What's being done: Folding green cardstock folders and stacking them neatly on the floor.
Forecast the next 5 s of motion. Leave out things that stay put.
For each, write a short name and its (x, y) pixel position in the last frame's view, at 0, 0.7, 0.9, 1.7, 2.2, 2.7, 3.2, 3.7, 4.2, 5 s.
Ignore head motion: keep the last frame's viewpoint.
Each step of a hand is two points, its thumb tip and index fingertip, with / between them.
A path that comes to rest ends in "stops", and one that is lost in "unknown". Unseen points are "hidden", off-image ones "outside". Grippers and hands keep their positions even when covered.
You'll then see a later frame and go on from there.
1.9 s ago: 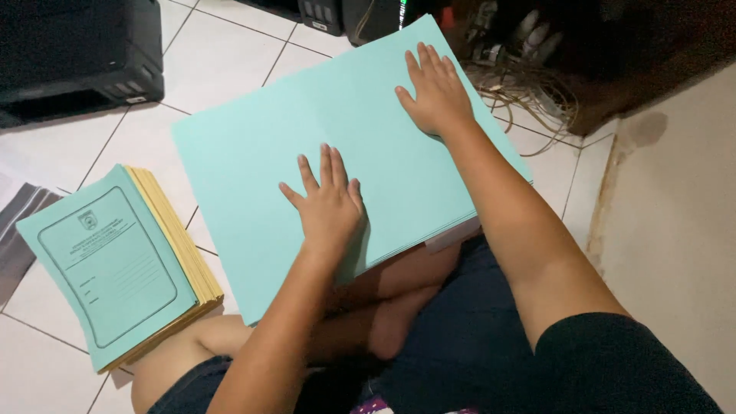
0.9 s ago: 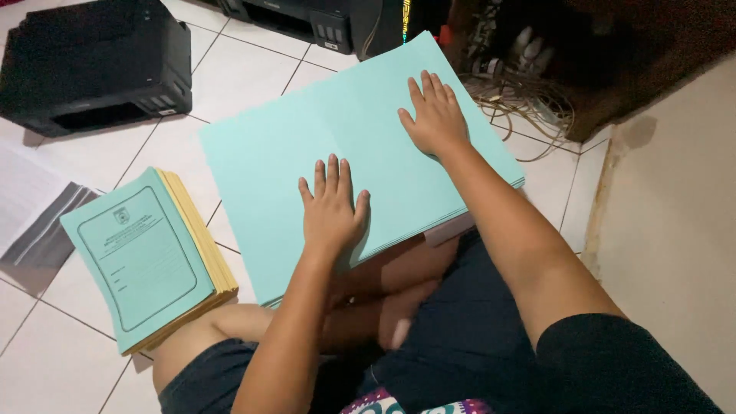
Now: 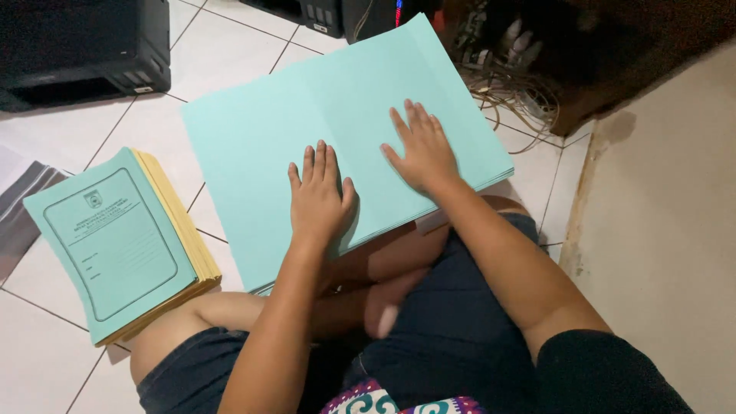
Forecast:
green printed cardstock folder: (110, 245) (110, 245) (110, 245) (89, 260) (94, 261) outside (373, 91) (420, 121) stops
left hand: (347, 181)/(331, 150) (319, 209)/(308, 181) (277, 235)/(273, 211) (61, 308)/(70, 311) (60, 313)/(56, 313) outside (309, 173)/(313, 165) (365, 171)/(363, 149) (370, 171)/(356, 144) (365, 177)/(351, 146)
right hand: (382, 145)/(394, 111) (326, 175)/(318, 143) (318, 178)/(321, 143) (126, 287)/(142, 249) (131, 295)/(137, 259) (100, 264)/(110, 207) (457, 140)/(458, 109) (489, 151)/(492, 124) (488, 149)/(489, 123) (493, 156)/(492, 121)

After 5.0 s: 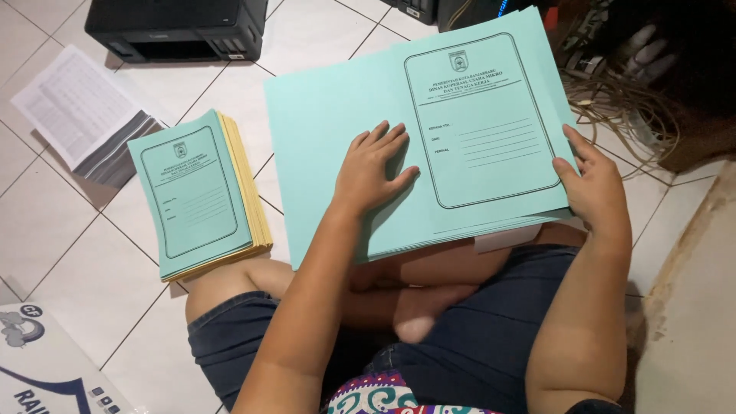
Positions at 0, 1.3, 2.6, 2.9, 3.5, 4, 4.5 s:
green printed cardstock folder: (478, 122) (468, 123) (393, 147) (395, 146) (412, 143) (402, 148) (404, 151)
left hand: (414, 170)/(406, 136) (418, 176)/(407, 136) (169, 364)/(173, 289) (423, 159)/(428, 129) (390, 145)/(388, 111) (374, 146)/(368, 110) (378, 140)/(374, 113)
right hand: (558, 168)/(565, 129) (550, 152)/(554, 134) (419, 200)/(404, 166) (414, 200)/(408, 172) (408, 176)/(402, 144) (372, 83)/(374, 52) (441, 104)/(456, 77)

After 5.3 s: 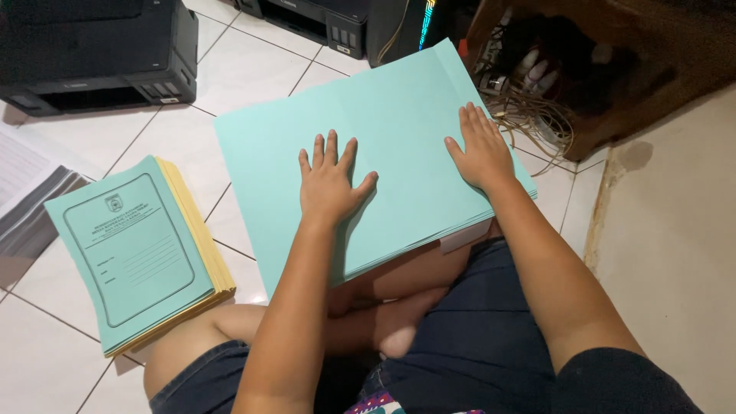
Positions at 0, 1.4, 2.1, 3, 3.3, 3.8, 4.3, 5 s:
left hand: (375, 172)/(353, 142) (372, 169)/(352, 142) (340, 94)/(326, 81) (388, 233)/(370, 200) (377, 231)/(356, 199) stops
right hand: (446, 137)/(463, 112) (453, 134)/(461, 105) (468, 162)/(478, 130) (429, 176)/(443, 143) (371, 194)/(365, 160) (370, 199)/(361, 168) (360, 183)/(354, 154) (352, 156)/(348, 129)

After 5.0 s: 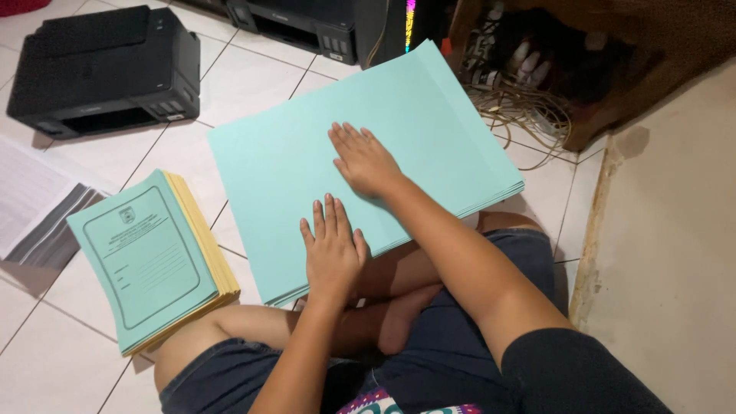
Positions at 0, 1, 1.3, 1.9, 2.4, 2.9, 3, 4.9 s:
green printed cardstock folder: (143, 261) (143, 261) (143, 261) (143, 261) (143, 261) (119, 266) (131, 258) (10, 301)
left hand: (357, 232)/(338, 201) (348, 99)/(327, 80) (344, 96)/(321, 81) (362, 188)/(346, 160) (319, 277)/(320, 263) (112, 322)/(99, 326) (115, 320)/(99, 326) outside
right hand: (335, 160)/(331, 133) (435, 159)/(459, 131) (433, 158)/(458, 130) (431, 160)/(452, 134) (352, 235)/(354, 200) (127, 334)/(158, 288) (149, 315)/(177, 273) (122, 318)/(135, 291)

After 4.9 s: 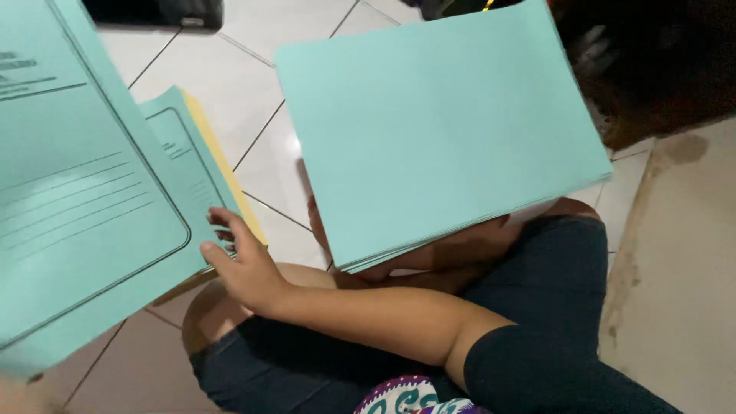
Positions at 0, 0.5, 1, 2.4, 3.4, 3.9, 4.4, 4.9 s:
green printed cardstock folder: (63, 195) (465, 79) (517, 123) (517, 132) (528, 128) (523, 133) (518, 131) (511, 131)
left hand: (62, 361)/(35, 354) (417, 197)/(429, 209) (479, 174)/(472, 145) (495, 190)/(477, 145) stops
right hand: (208, 247)/(219, 220) (566, 168)/(589, 134) (592, 171)/(603, 143) (617, 178)/(627, 144) (624, 172)/(628, 146) (619, 177)/(621, 154) (613, 177)/(615, 155) (617, 172)/(617, 158)

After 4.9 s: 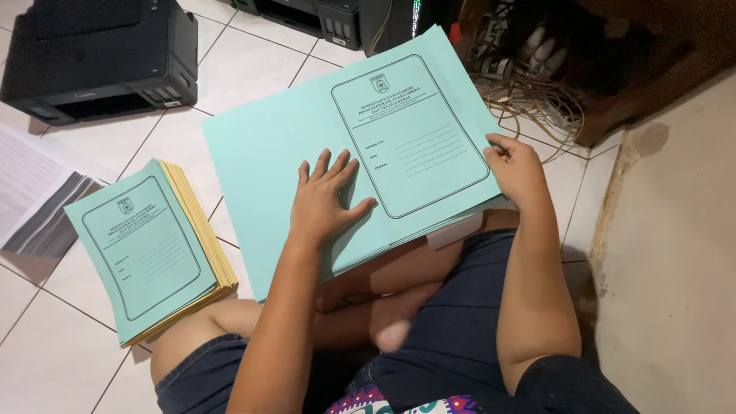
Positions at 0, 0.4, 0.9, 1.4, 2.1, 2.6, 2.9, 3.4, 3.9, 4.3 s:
green printed cardstock folder: (409, 137) (409, 136) (410, 134) (367, 129) (347, 159) (353, 161) (349, 160) (344, 163) (348, 167) (347, 170)
right hand: (487, 154)/(487, 141) (480, 154)/(487, 135) (501, 135)/(463, 136) (387, 197)/(420, 151) (365, 212)/(360, 175) (366, 206)/(355, 178) (366, 204)/(355, 176) (352, 190)/(341, 159) (310, 109)/(311, 82) (313, 115)/(310, 90)

